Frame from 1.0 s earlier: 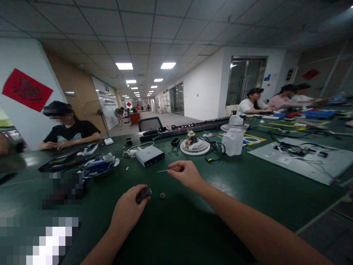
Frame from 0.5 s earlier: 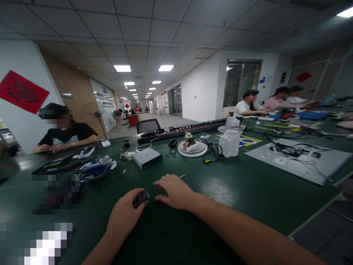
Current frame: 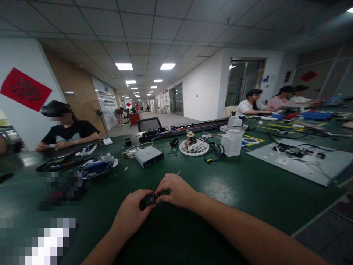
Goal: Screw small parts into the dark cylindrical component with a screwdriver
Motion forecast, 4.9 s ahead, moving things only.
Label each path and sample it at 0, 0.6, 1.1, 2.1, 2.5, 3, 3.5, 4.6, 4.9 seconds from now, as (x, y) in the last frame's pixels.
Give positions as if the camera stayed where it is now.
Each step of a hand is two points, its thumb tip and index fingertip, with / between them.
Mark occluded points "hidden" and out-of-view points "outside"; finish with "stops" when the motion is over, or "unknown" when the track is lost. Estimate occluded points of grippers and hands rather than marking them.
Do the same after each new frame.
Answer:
dark cylindrical component: (148, 200) (148, 200) (150, 200) (150, 194) (143, 194) (145, 194) (142, 195) stops
small red-and-black screwdriver: (178, 174) (177, 177) hidden hidden (168, 175) (164, 178) (163, 183) (165, 177) (182, 176)
small round metal insert: hidden (155, 196) (156, 196) (154, 192) (148, 191) (150, 191) (148, 193) (155, 184) (155, 184)
left hand: (153, 204)/(154, 196) (154, 204)/(155, 195) (155, 206)/(156, 195) (150, 199)/(153, 188) (146, 197)/(147, 188) (149, 198)/(149, 189) (146, 199)/(147, 189) stops
right hand: (156, 204)/(156, 195) (159, 192)/(152, 192) (157, 196)/(157, 194) (161, 185)/(162, 180) (164, 178)/(162, 173) (165, 178)/(165, 175) (164, 185)/(161, 183) (168, 180)/(162, 181) (158, 194)/(154, 179)

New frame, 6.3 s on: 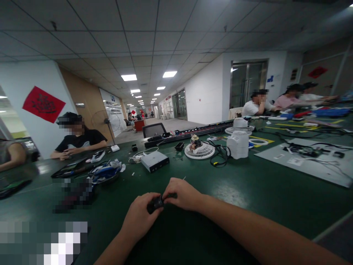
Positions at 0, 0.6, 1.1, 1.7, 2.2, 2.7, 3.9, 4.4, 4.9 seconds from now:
dark cylindrical component: (155, 204) (159, 208) (161, 211) (151, 200) (150, 199) (149, 199) (149, 200) (150, 199) (155, 205)
small red-and-black screwdriver: (183, 180) (179, 187) (175, 195) (174, 182) (167, 184) (168, 185) (172, 188) (173, 191) hidden
small round metal insert: (163, 200) (165, 206) (168, 209) (157, 198) (156, 196) (155, 197) (165, 199) (163, 200) (162, 201)
left hand: (160, 208)/(162, 199) (163, 214)/(165, 203) (163, 219)/(168, 207) (156, 204)/(156, 194) (156, 202)/(155, 194) (155, 204)/(155, 195) (151, 203)/(154, 193) (154, 203)/(154, 192) (160, 210)/(161, 198)
right hand: (165, 203)/(163, 200) (164, 209)/(166, 201) (168, 210)/(169, 204) (168, 188)/(164, 182) (168, 181)/(166, 180) (167, 183)/(167, 183) (170, 191)/(164, 192) (166, 199)/(163, 195) (165, 203)/(161, 202)

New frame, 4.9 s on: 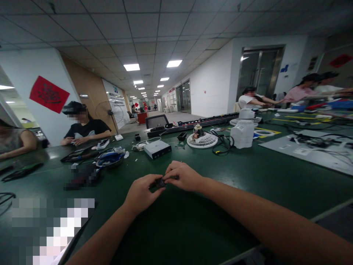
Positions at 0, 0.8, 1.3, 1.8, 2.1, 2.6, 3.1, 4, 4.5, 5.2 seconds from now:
dark cylindrical component: (157, 185) (160, 187) (152, 179) (153, 181) (155, 183) (159, 186) (159, 187) (161, 190) (159, 182) (159, 183)
small red-and-black screwdriver: hidden hidden (180, 159) (177, 168) (176, 174) (175, 175) (175, 173) (176, 177) (176, 172) (175, 172)
small round metal insert: (164, 181) (166, 183) (173, 187) (169, 181) (167, 178) (165, 183) (165, 183) (169, 186) (166, 180) (166, 181)
left hand: (162, 189)/(163, 179) (159, 191)/(165, 182) (155, 183)/(157, 173) (155, 185)/(157, 176) (158, 188)/(161, 178) (164, 191)/(165, 181) (164, 194)/(165, 182) (164, 197)/(167, 185) (164, 189)/(165, 177) (163, 189)/(164, 180)
right hand: (166, 182)/(163, 182) (166, 185)/(170, 181) (178, 160)/(172, 159) (177, 196)/(176, 192) (171, 179)/(165, 179) (167, 184)/(165, 183) (167, 185)/(167, 181) (170, 187)/(168, 186) (167, 179)/(168, 178) (169, 177)/(168, 176)

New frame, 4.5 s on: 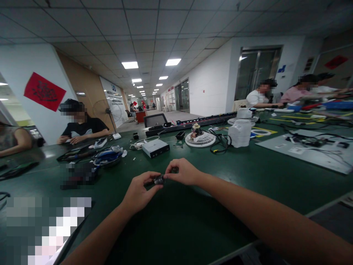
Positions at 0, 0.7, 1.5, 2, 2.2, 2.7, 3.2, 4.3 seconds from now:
small red-and-black screwdriver: (174, 170) (172, 170) (169, 163) (169, 165) (168, 166) (168, 166) (168, 168) (174, 170)
left hand: (161, 187)/(162, 176) (160, 188)/(162, 179) (155, 183)/(155, 174) (156, 185)/(157, 176) (156, 185)/(157, 176) (156, 185)/(156, 176) (155, 184)/(156, 175) (157, 186)/(158, 176)
right hand: (165, 178)/(165, 177) (167, 176)/(165, 174) (168, 159)/(167, 161) (167, 162)/(167, 165) (167, 164)/(166, 166) (167, 165)/(167, 166) (166, 166)/(167, 169) (167, 176)/(163, 172)

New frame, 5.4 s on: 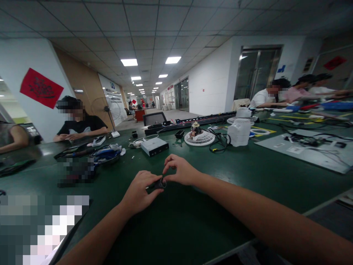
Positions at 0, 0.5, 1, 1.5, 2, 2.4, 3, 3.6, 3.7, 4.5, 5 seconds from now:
dark cylindrical component: (156, 185) (158, 185) (149, 176) (149, 176) (149, 177) stops
small red-and-black screwdriver: hidden (184, 159) (176, 160) (168, 160) (168, 161) (168, 161) (168, 160) (168, 162) (168, 164) (173, 162) (203, 205)
small round metal insert: (163, 181) (164, 182) (154, 175) (154, 173) (154, 175) (155, 176) (155, 175) (155, 176) (155, 177) (165, 176) (165, 176)
left hand: (161, 190)/(164, 180) (161, 189)/(166, 181) (153, 179)/(152, 171) (153, 180)/(152, 171) (153, 181)/(153, 172) (153, 181)/(153, 173) (153, 182)/(153, 173) (154, 182)/(154, 173) stops
right hand: (163, 182)/(163, 175) (166, 183)/(163, 178) (167, 162)/(165, 158) (168, 157)/(167, 157) (168, 158)/(167, 159) (168, 158)/(167, 159) (169, 157)/(169, 158) (169, 157)/(168, 159) (168, 158)/(168, 160) (173, 151)/(172, 158) (160, 172)/(165, 176)

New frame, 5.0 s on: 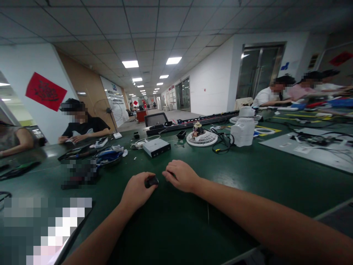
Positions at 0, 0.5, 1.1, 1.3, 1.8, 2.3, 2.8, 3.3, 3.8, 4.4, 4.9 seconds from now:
dark cylindrical component: (151, 181) (152, 181) (150, 181) (150, 181) (151, 181) (154, 182) (156, 184) (158, 187) (151, 179) (152, 178) (153, 181)
small red-and-black screwdriver: (208, 208) (207, 190) (176, 162) (180, 150) (184, 163) (180, 159) (178, 158) (173, 174) (174, 157) (170, 164) (171, 163)
small round metal insert: (168, 178) (168, 178) (168, 178) (168, 178) (164, 178) (160, 179) (160, 182) (164, 185) (157, 177) (157, 176) (159, 179)
left hand: (155, 185)/(156, 177) (155, 185)/(155, 176) (154, 185)/(154, 176) (154, 184)/(154, 175) (154, 185)/(155, 176) (159, 186)/(159, 177) (160, 187)/(160, 180) (162, 193)/(167, 184) (156, 182)/(156, 172) (157, 182)/(156, 172) (158, 184)/(158, 174)
right hand: (162, 173)/(167, 178) (212, 191)/(196, 182) (174, 167)/(173, 161) (175, 152)/(174, 153) (166, 180)/(164, 178) (164, 180)/(162, 179) (163, 182)/(161, 183) (165, 186)/(164, 179) (172, 160)/(168, 158) (170, 158)/(169, 160) (170, 158)/(170, 160)

